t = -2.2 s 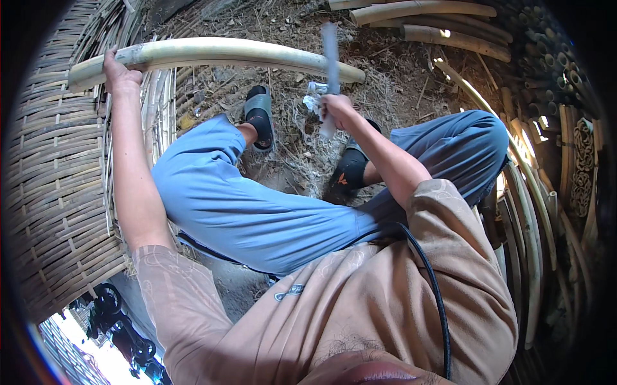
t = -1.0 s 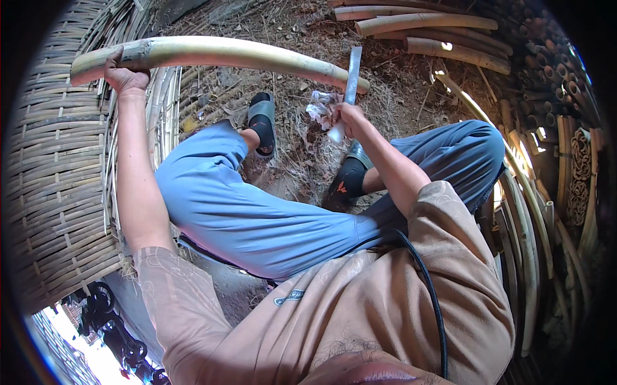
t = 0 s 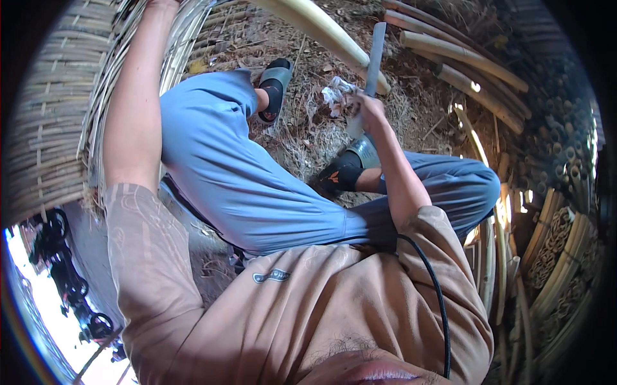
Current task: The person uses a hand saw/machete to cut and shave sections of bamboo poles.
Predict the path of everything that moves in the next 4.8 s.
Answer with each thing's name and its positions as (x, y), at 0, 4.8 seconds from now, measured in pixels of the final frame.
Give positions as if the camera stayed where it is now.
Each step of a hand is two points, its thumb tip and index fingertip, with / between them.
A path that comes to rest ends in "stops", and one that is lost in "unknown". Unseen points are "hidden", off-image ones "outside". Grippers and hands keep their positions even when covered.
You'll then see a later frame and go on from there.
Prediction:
machete: (373, 69) (349, 67)
right hand: (356, 100)/(356, 103) (344, 95)/(349, 100)

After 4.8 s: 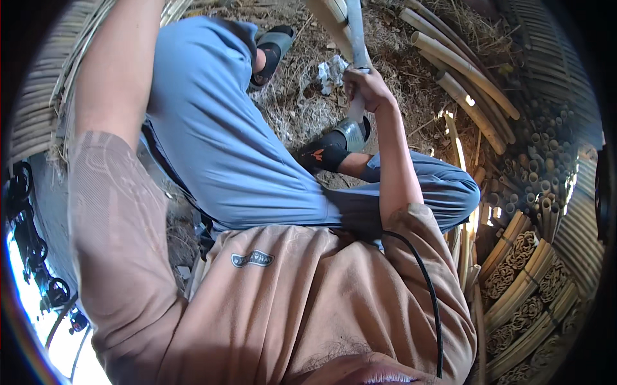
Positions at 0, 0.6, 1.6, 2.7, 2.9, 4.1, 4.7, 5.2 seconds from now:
machete: (359, 48) (399, 71) (380, 46) (393, 69) (396, 71) (401, 67) (399, 64) (409, 85)
right hand: (346, 74)/(350, 80) (383, 94)/(384, 94) (369, 83)/(370, 81) (382, 94)/(381, 97) (384, 98)/(385, 100) (385, 91)/(385, 92) (390, 96)/(390, 98) (397, 106)/(397, 105)

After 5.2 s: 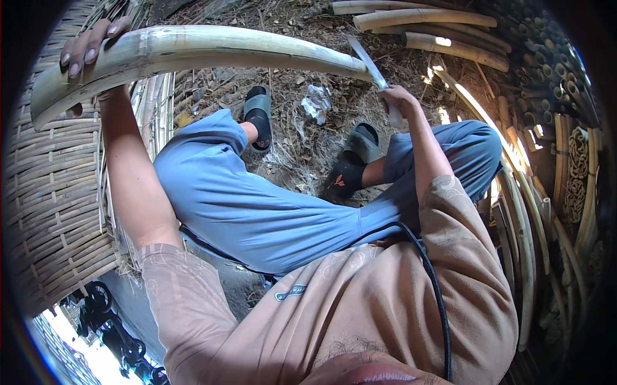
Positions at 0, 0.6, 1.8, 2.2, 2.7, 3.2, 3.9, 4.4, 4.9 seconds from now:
thick bamboo pole section: (207, 45) (193, 52) (256, 47) (268, 47) (217, 37) (219, 33) (214, 35) (209, 42) (209, 45)
machete: (373, 70) (341, 58) (340, 58) (355, 63) (369, 83) (354, 74) (355, 75) (326, 64) (319, 66)
left hand: (64, 71)/(62, 72) (59, 104)/(59, 75) unknown
right hand: (377, 96)/(378, 95) (363, 94)/(362, 92) (345, 81)/(343, 74) (364, 90)/(365, 86) (365, 102)/(373, 101) (351, 101)/(359, 98) (352, 100)/(362, 99) (331, 99)/(339, 92) (324, 95)/(333, 90)

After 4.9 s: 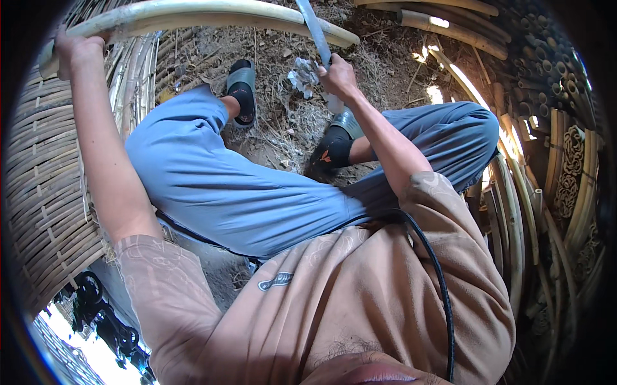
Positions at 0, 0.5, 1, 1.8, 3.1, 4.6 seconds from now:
thick bamboo pole section: (204, 13) (213, 11) (191, 6) (219, 6) (221, 8) (219, 20)
machete: (318, 38) (340, 41) (232, 4) (337, 44) (347, 50) (360, 57)
right hand: (321, 68)/(331, 64) (344, 72)/(352, 68) (264, 45)/(277, 33) (341, 77)/(348, 75) (342, 75)/(350, 75) (345, 78)/(354, 77)

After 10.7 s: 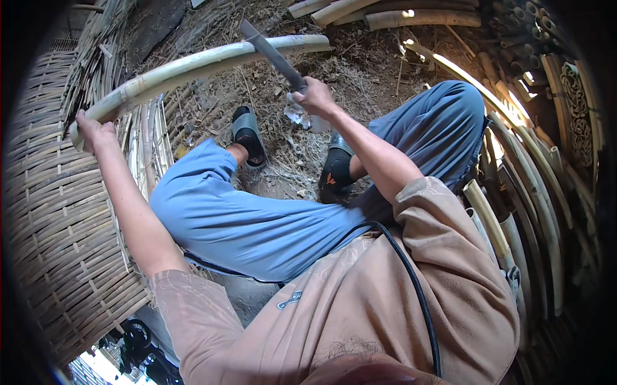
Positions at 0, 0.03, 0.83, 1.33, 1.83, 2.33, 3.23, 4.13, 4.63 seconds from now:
thick bamboo pole section: (198, 64) (195, 65) (191, 53) (200, 55) (196, 61) (197, 60) (197, 67) (183, 30) (175, 33)
machete: (280, 63) (285, 62) (292, 64) (346, 66) (345, 71) (329, 68) (299, 67) (288, 44) (301, 47)
left hand: (81, 108)/(88, 130) (81, 109)/(89, 130) (73, 96)/(77, 99) (79, 114)/(80, 96) (84, 128)/(80, 102) (81, 134)/(76, 99) (74, 145)/(70, 111) (80, 56)/(64, 67) (70, 64)/(66, 73)
right hand: (293, 95)/(301, 90) (301, 94)/(308, 90) (292, 96)/(295, 98) (335, 90)/(338, 94) (334, 93)/(338, 95) (324, 94)/(328, 96) (307, 101)/(310, 101) (293, 93)/(297, 93) (304, 87)/(309, 88)

